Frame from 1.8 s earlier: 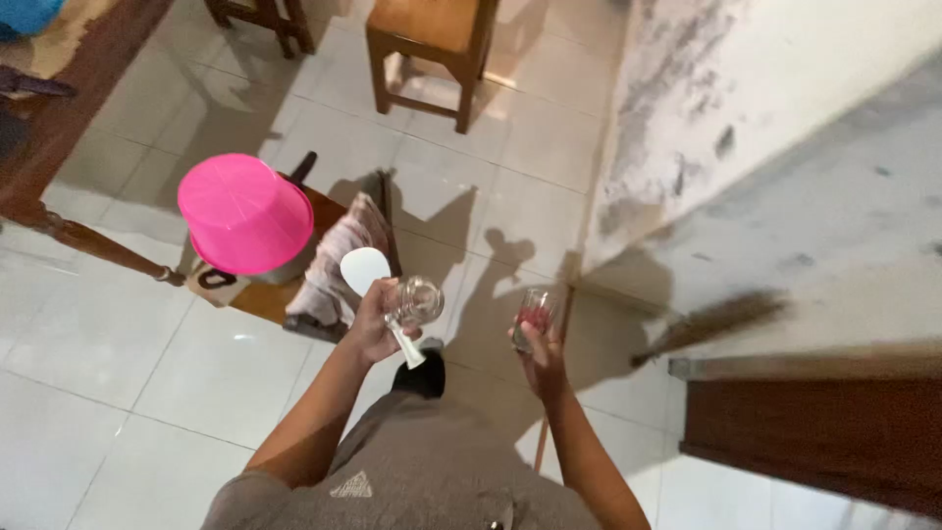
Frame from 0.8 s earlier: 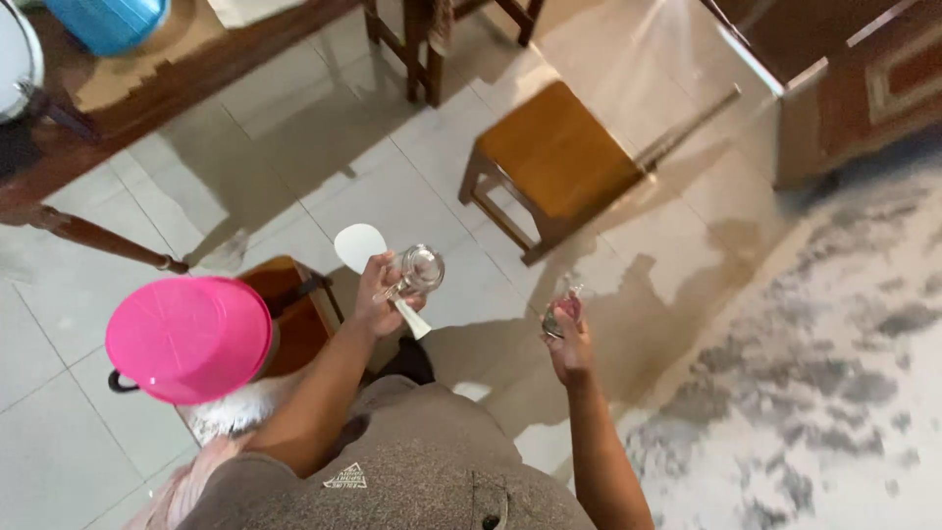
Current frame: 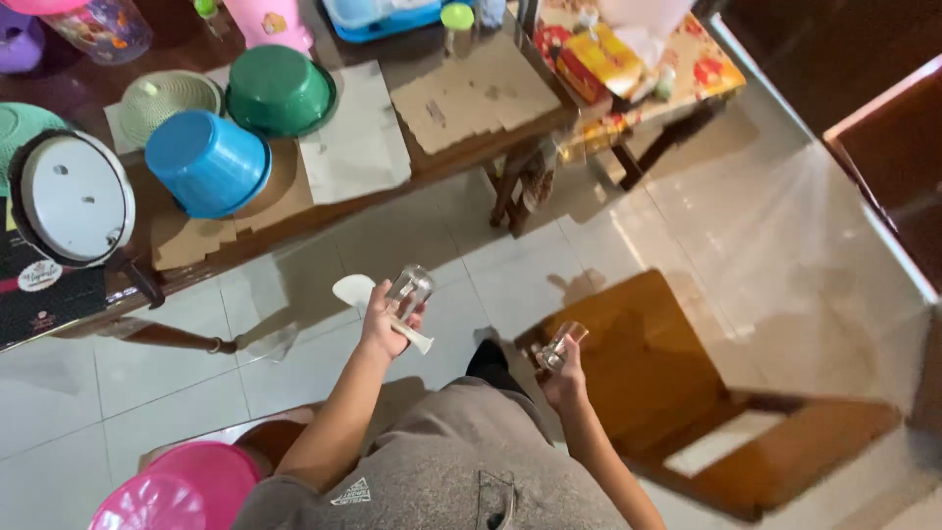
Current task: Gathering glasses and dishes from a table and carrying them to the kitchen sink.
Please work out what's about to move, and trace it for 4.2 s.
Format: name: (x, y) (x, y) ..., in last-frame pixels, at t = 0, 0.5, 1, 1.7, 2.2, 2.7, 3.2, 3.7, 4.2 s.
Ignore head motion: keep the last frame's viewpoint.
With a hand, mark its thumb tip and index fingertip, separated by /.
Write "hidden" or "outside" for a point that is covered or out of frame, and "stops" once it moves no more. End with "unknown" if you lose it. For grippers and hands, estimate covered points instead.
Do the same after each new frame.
small glass with red print: (561, 346) (530, 171) (508, 96) (507, 47) stops
clear glass mug: (409, 290) (414, 201) (390, 115) (363, 105) (452, 78) (468, 71) (445, 83) (465, 69) (465, 69)
white rice paddle: (374, 306) (379, 218) (353, 128) (322, 106) (462, 87) (390, 71) (336, 102) (323, 125) (327, 116)
translucent dish rack lid: (386, 9) (386, 9) (386, 9) (386, 9) (386, 9) (386, 9) (386, 9) (386, 9) outside
left hand: (385, 279)/(405, 289) (391, 183)/(410, 190) (365, 95)/(374, 109) (344, 77)/(349, 88) (458, 71)/(449, 68) (404, 40)/(401, 44) (353, 69)/(356, 73) (336, 98)/(340, 109) (340, 90)/(344, 104)
right hand: (570, 333)/(554, 341) (529, 167)/(525, 168) (497, 96)/(510, 96) (488, 56)/(522, 30) (446, 87)/(451, 54) (456, 67)/(474, 28) (441, 76)/(426, 50) (394, 26)/(392, 8) outside

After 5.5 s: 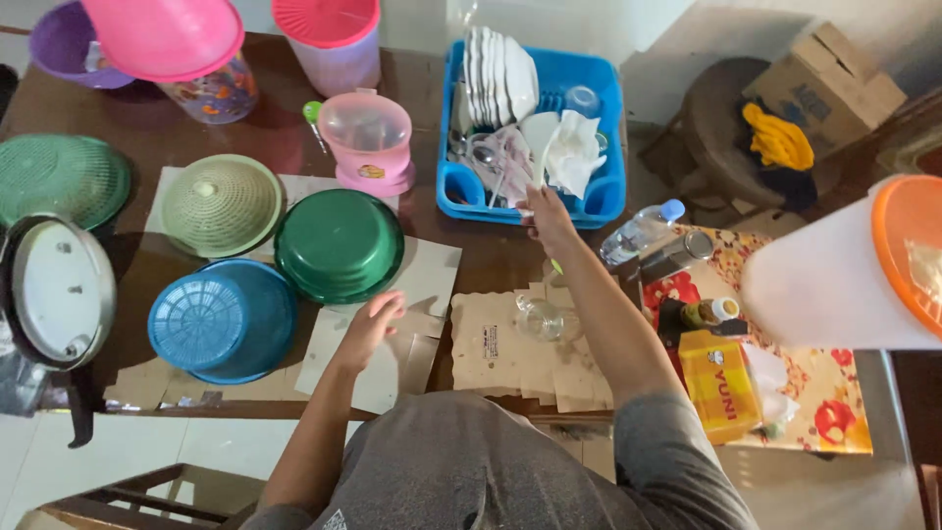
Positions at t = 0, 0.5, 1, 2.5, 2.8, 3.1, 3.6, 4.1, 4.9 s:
pressure cooker lid: (59, 290) (59, 290) (59, 290) (11, 294) (1, 317) outside outside outside outside
left hand: (398, 300)/(401, 292) (361, 340)/(340, 328) (376, 381)/(356, 361) (80, 389)/(57, 385) (77, 425)/(62, 427) (77, 499)/(72, 487) outside outside outside
right hand: (527, 189)/(525, 196) (423, 298)/(414, 286) (450, 340)/(441, 325) (148, 439)/(163, 429) (134, 467)/(156, 447) (107, 521)/(131, 475) outside outside outside

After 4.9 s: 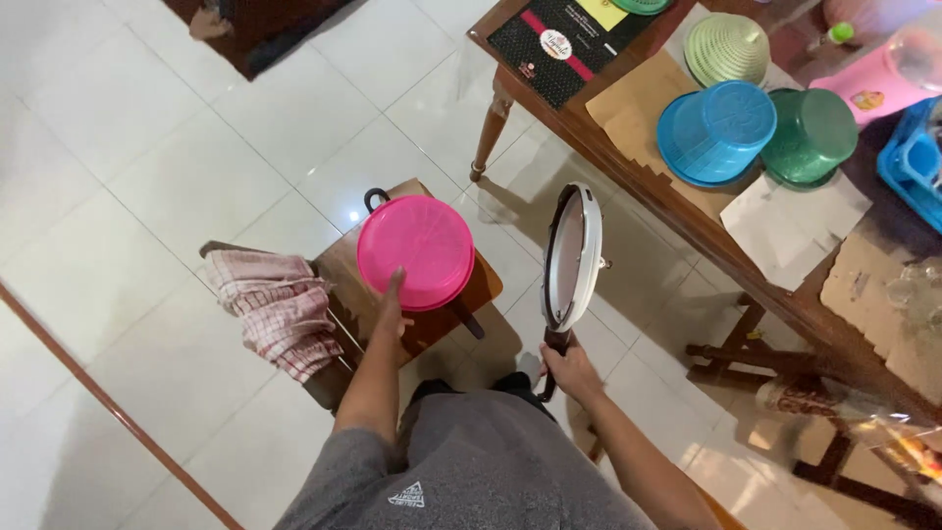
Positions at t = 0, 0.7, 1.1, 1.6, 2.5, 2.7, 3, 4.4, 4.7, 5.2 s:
pressure cooker lid: (573, 258) (589, 249) (550, 269) (490, 248) (441, 204) (417, 224) (411, 240) (424, 244) hidden hidden
pink plastic basket: (415, 252) (395, 277) (391, 297) (263, 356) (249, 323) (250, 311) (247, 306) (281, 291) (394, 256) (404, 247)
left hand: (400, 268)/(381, 276) (375, 337)/(381, 312) (400, 396)/(417, 338) (309, 479)/(345, 391) (221, 420)/(270, 335) (223, 421)/(270, 336) (225, 417)/(264, 340) (252, 397)/(287, 324) (355, 325)/(340, 314) (395, 271)/(362, 280)
right hand: (542, 344)/(546, 343) (594, 327)/(601, 322) (589, 322)/(586, 312) (540, 300)/(539, 285) (474, 259)/(487, 244) (454, 276)/(465, 254) (445, 300)/(455, 275) (460, 316)/(478, 284) (492, 285)/(492, 261) (446, 257)/(464, 227)

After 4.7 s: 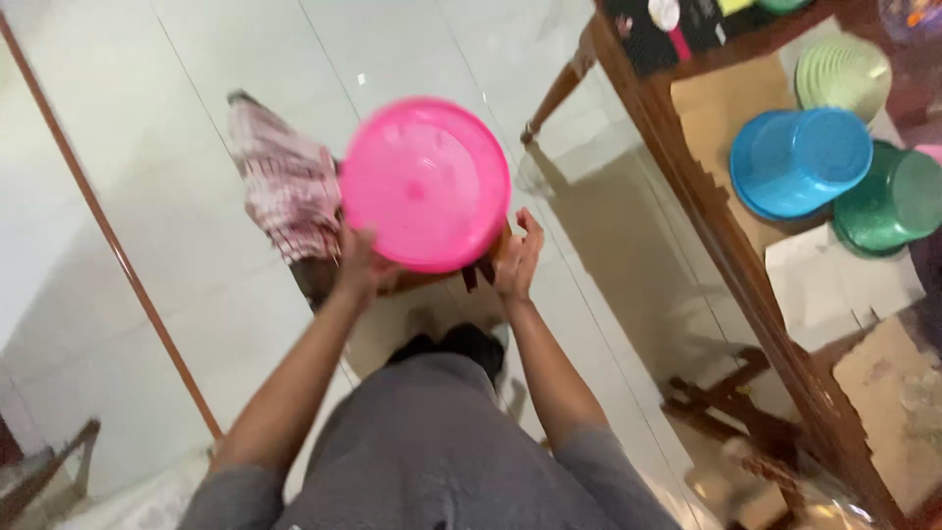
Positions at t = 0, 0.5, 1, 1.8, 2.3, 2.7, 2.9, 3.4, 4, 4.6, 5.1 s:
pink plastic basket: (424, 184) (436, 180) (439, 183) (422, 151) stops
blue plastic basket: (801, 162) (801, 162) (801, 162) (801, 162) (801, 162) (864, 101) (854, 60) outside outside outside (697, 13)
patterned bowl of rice: hidden hidden hidden hidden hidden outside outside (804, 154) (746, 20) (736, 8) hidden
left hand: (365, 228)/(354, 217) (421, 194)/(385, 195) (461, 216)/(425, 169) (709, 266)/(715, 240) (781, 170)/(783, 139) (840, 83)/(817, 60) (813, 24)/(793, 32) outside outside outside outside
right hand: (513, 237)/(521, 215) (476, 197)/(504, 175) (514, 213)/(516, 196) (808, 331)/(799, 320) (834, 225)/(843, 218) outside outside (814, 205)/(793, 205) (761, 62)/(751, 57) (782, 53)/(771, 47) (848, 139)/(837, 134)

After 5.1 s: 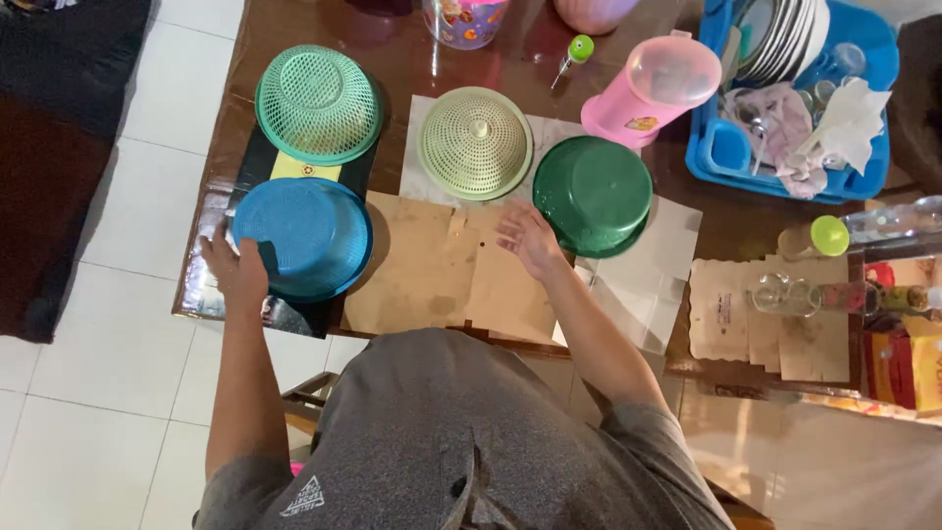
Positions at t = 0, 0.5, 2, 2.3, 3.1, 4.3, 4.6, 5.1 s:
pale green mesh food cover: (475, 143) (475, 136) (575, 296) (639, 329) (669, 410) (407, 219) (247, 217) (241, 233)
white perforated lid: hidden hidden (464, 131) (469, 137) (464, 335) (250, 226) (237, 263) hidden
left hand: (248, 235)/(224, 220) (311, 218)/(275, 188) (496, 159)/(501, 125) (482, 151)/(485, 134) (459, 366)/(465, 338) (235, 246)/(208, 220) (216, 269)/(194, 241) (220, 273)/(220, 245)
right hand: (516, 214)/(508, 203) (484, 130)/(488, 109) (623, 317)/(606, 298) (624, 353)/(658, 334) (692, 456)/(677, 421) (455, 202)/(441, 194) (279, 174)/(286, 162) (267, 229)/(260, 198)

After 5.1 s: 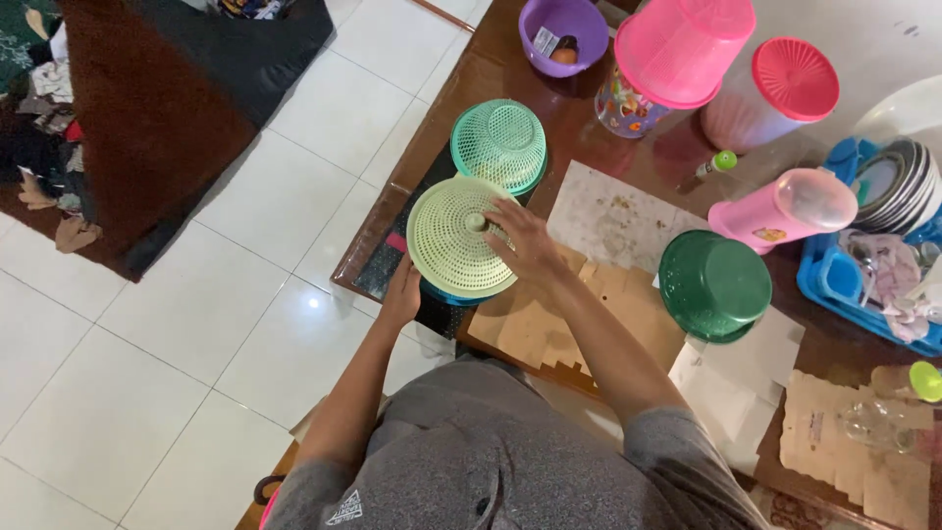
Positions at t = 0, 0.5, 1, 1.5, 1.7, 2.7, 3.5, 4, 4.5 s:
dark green plastic basin: (714, 286) (714, 286) (714, 286) (714, 286) (714, 286) (716, 250) (543, 209) (499, 261) (437, 248)
left hand: (419, 263)/(421, 240) (399, 273)/(385, 246) (477, 274)/(479, 253) (657, 311)/(662, 292) (687, 352)/(687, 323) (675, 299)/(669, 295) (596, 273)/(598, 264) (588, 290)/(585, 259) (527, 277)/(522, 245)
right hand: (489, 238)/(489, 212) (527, 223)/(521, 214) (584, 230)/(576, 221) (732, 336)/(723, 330) (786, 400)/(776, 392) (766, 298)/(752, 299) (750, 320)/(748, 314) (738, 318)/(736, 312) (714, 322)/(710, 312)

